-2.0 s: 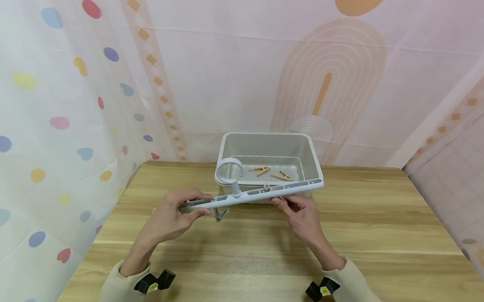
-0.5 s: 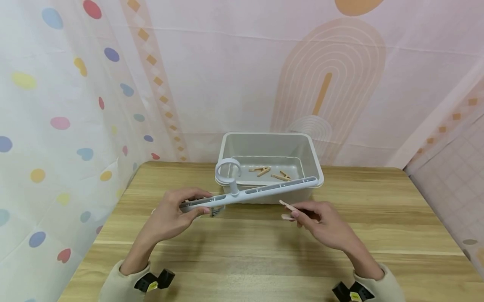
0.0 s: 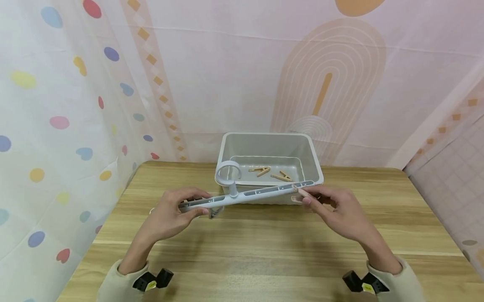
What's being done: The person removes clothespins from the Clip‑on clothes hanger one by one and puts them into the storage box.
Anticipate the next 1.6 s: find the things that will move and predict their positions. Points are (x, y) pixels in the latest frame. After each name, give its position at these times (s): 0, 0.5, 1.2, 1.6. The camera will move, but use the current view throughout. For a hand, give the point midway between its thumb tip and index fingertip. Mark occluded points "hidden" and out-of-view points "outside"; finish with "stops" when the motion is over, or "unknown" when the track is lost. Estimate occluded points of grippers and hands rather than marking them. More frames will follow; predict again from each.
pale pink clothespin: (301, 195) (309, 170) (310, 149) (308, 142)
right hand: (289, 196) (297, 173) (297, 152) (294, 145)

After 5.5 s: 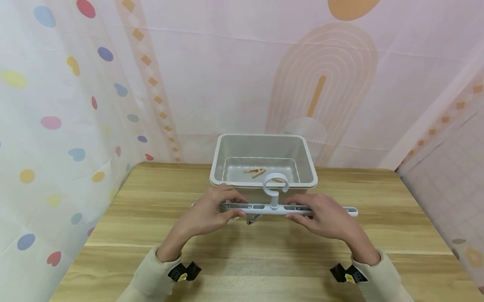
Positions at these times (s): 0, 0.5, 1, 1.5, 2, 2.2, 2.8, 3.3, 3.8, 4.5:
pale blue clip-on clothes hanger: (274, 209) (281, 209) (290, 208) (295, 206) (298, 207) (299, 207) (303, 209) stops
white clothespin: hidden (239, 216) (245, 215) (248, 213) (251, 212) (254, 213) (255, 215) stops
gray clothespin: (253, 218) (259, 218) (266, 216) (271, 215) (275, 215) (275, 215) (278, 217) (278, 218) (278, 217) (278, 214)
left hand: (236, 209) (227, 203) (216, 196) (216, 205) (219, 212) (217, 215) (211, 210) stops
right hand: (273, 211) (280, 210) (289, 209) (294, 209) (297, 208) (298, 209) (302, 213) stops

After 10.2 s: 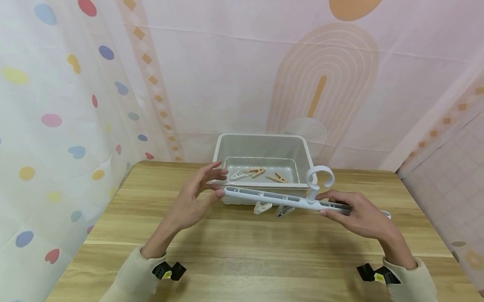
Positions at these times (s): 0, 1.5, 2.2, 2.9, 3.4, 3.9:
white clothespin: (262, 207) (254, 209) (249, 210) (240, 207) (239, 204) (232, 204)
gray clothespin: (285, 211) (277, 213) (278, 213) (276, 214) (282, 212) (280, 216)
left hand: (214, 177) (244, 209) (242, 209) (232, 207) (232, 203) (228, 205)

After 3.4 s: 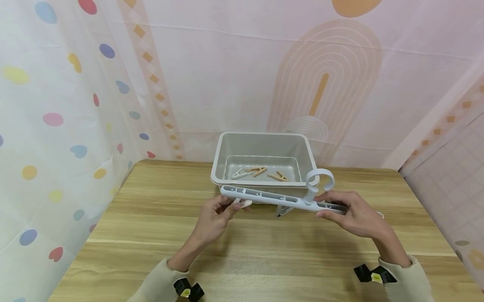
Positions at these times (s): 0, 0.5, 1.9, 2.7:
white clothespin: (240, 203) (234, 203) (224, 160) (232, 145)
left hand: (234, 202) (229, 204) (217, 162) (225, 148)

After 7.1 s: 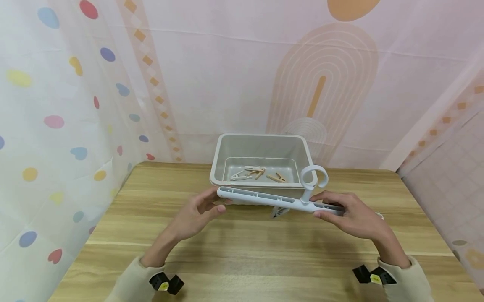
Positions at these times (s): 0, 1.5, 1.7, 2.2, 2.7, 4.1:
pale blue clip-on clothes hanger: (304, 205) (291, 207) stops
gray clothespin: (280, 211) (264, 216) (267, 216) (266, 216) (259, 215) (248, 211)
left hand: (218, 198) (257, 215) (260, 213) (259, 213) (254, 214) (246, 207)
right hand: (300, 209) (286, 210) stops

